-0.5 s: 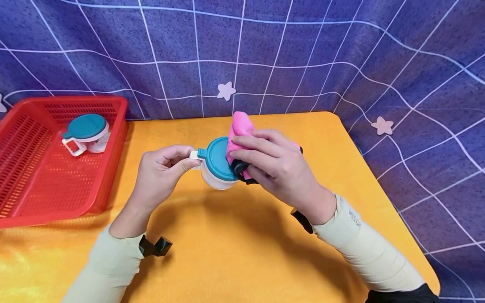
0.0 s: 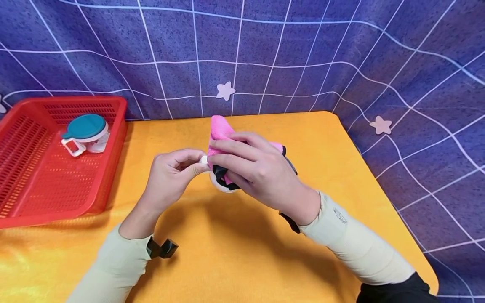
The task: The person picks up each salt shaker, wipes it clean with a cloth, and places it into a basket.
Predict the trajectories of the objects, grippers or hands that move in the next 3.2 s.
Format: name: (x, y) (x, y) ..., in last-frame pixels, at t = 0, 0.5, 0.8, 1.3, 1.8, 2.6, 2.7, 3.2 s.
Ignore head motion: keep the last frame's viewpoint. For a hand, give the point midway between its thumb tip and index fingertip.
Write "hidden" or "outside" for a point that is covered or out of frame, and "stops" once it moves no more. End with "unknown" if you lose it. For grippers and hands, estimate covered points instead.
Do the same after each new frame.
white salt shaker with teal lid: (225, 171) (232, 170) (231, 169) (227, 168) (222, 168) (220, 164) (219, 162) (214, 155)
pink and black cloth: (227, 153) (235, 132) (245, 136) (250, 148) (242, 164) (242, 179) (243, 179) (247, 183)
left hand: (204, 164) (204, 164) (200, 163) (198, 161) (197, 160) (194, 155) (193, 154) (185, 147)
right hand: (212, 165) (219, 140) (232, 138) (238, 157) (228, 178) (228, 191) (228, 192) (235, 194)

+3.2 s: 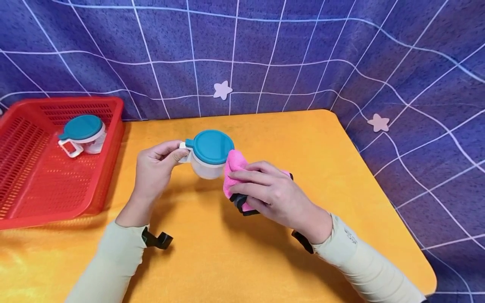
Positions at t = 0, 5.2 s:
white salt shaker with teal lid: (211, 154) (70, 175)
pink and black cloth: (243, 182) (310, 183)
right hand: (231, 193) (298, 172)

